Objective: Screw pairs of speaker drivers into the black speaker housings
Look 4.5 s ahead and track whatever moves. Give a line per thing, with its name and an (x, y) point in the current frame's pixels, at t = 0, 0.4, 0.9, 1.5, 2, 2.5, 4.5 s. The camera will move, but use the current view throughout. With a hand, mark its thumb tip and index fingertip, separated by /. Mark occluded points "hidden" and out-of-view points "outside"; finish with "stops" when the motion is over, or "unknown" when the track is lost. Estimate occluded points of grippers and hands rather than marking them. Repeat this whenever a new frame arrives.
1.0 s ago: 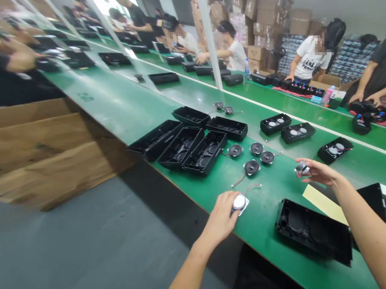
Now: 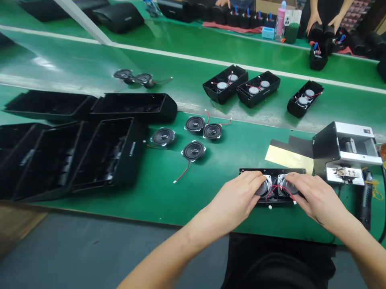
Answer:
round speaker driver with red wire: (288, 185) (285, 186) (284, 186) (284, 186) (285, 185) (285, 185) (305, 196)
black speaker housing: (273, 187) (273, 187) (273, 187) (273, 187) (274, 187) (271, 185) (288, 195)
left hand: (255, 193)/(267, 183) (256, 191)/(266, 188) (261, 192)/(267, 188) (259, 192)/(267, 187) (274, 212)/(278, 186) (273, 200)/(284, 183) (292, 213)/(305, 196)
right hand: (294, 192)/(285, 181) (287, 192)/(282, 182) (287, 192)/(281, 183) (287, 193)/(282, 183) (333, 192)/(326, 183) (356, 191)/(361, 192) unknown

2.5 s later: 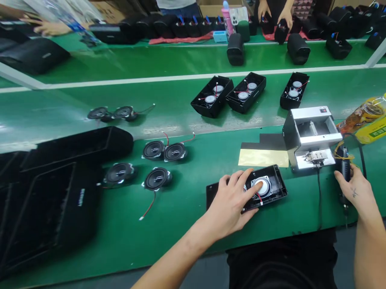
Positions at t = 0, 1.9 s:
round speaker driver with red wire: (262, 187) (285, 193)
black speaker housing: (249, 191) (268, 196)
left hand: (254, 207)/(261, 186) (276, 213)/(285, 192)

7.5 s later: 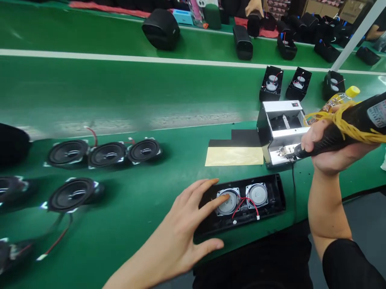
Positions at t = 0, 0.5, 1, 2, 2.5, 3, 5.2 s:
round speaker driver with red wire: (227, 201) (235, 201) (243, 197) stops
round speaker driver with red wire: (257, 194) (257, 194) (262, 193) (260, 195) (261, 195) (263, 194) (271, 191)
black speaker housing: (239, 205) (247, 203) (248, 200) (248, 201) (253, 198) (257, 195) (256, 197)
black electric screwdriver with yellow cord: (350, 127) (351, 138) (348, 146) (339, 142) (315, 158) (291, 173) (350, 131)
left hand: (220, 241)/(228, 199) (232, 219)/(234, 194) (252, 222)/(259, 198) (250, 221)/(262, 197) (249, 225)/(264, 195) (251, 224)/(266, 194) (252, 216)/(267, 190)
right hand: (378, 145)/(318, 133) (385, 166)/(334, 131) outside/(340, 128) outside/(332, 142) unknown

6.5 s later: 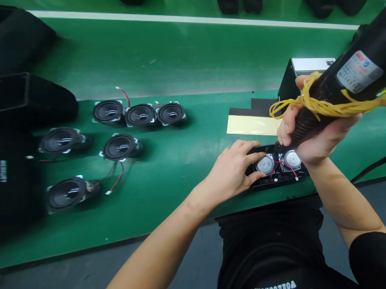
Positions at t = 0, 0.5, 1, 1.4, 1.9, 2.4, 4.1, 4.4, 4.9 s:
black electric screwdriver with yellow cord: (332, 92) (319, 91) (311, 94) (298, 101) (280, 114) outside (289, 112) (267, 112) (261, 111)
left hand: (264, 173)/(266, 157) (264, 172)/(265, 156) (263, 172)/(265, 155) (263, 171)/(264, 156) (261, 170)/(263, 157) (263, 170)/(265, 154) (267, 172)/(255, 149) stops
right hand: (368, 112)/(293, 83) (335, 109)/(283, 89) (318, 119)/(279, 128) (303, 127)/(270, 135) (289, 140)/(268, 135) outside unknown

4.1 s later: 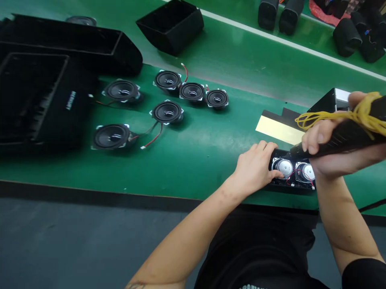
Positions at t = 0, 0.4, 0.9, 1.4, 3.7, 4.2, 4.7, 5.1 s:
black electric screwdriver with yellow cord: (353, 128) (325, 123) (321, 122) (315, 127) hidden hidden outside outside
round speaker driver with red wire: hidden hidden hidden hidden (141, 39) (161, 20) (204, 115) (206, 116)
left hand: (281, 175)/(276, 152) (282, 176)/(277, 153) (282, 175)/(276, 153) (280, 176)/(273, 156) (200, 57)/(192, 46) (178, 34)/(168, 21) (205, 120)/(208, 125) (224, 130)/(237, 122)
right hand: outside/(328, 104) (355, 134)/(306, 110) (343, 135)/(298, 124) (321, 147)/(287, 136) unknown

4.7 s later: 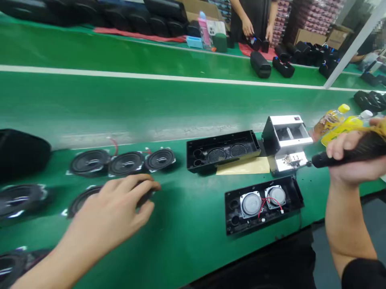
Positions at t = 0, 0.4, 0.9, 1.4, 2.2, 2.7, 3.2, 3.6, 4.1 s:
black electric screwdriver with yellow cord: (362, 149) (351, 129) (349, 130) (346, 129) (345, 130) (341, 132) (343, 134) (343, 135) (341, 132)
left hand: (149, 194)/(158, 194) (176, 195)/(190, 179) (272, 222)/(276, 199) (282, 227)/(281, 204) (276, 205)/(278, 200) (278, 212)/(277, 199) stops
right hand: outside/(355, 137) (368, 141)/(329, 123) (371, 135)/(327, 120) (366, 135)/(325, 121) (375, 132)/(329, 124) (367, 134)/(324, 125) (373, 135)/(328, 120) (378, 136)/(324, 138) (362, 137)/(320, 125)

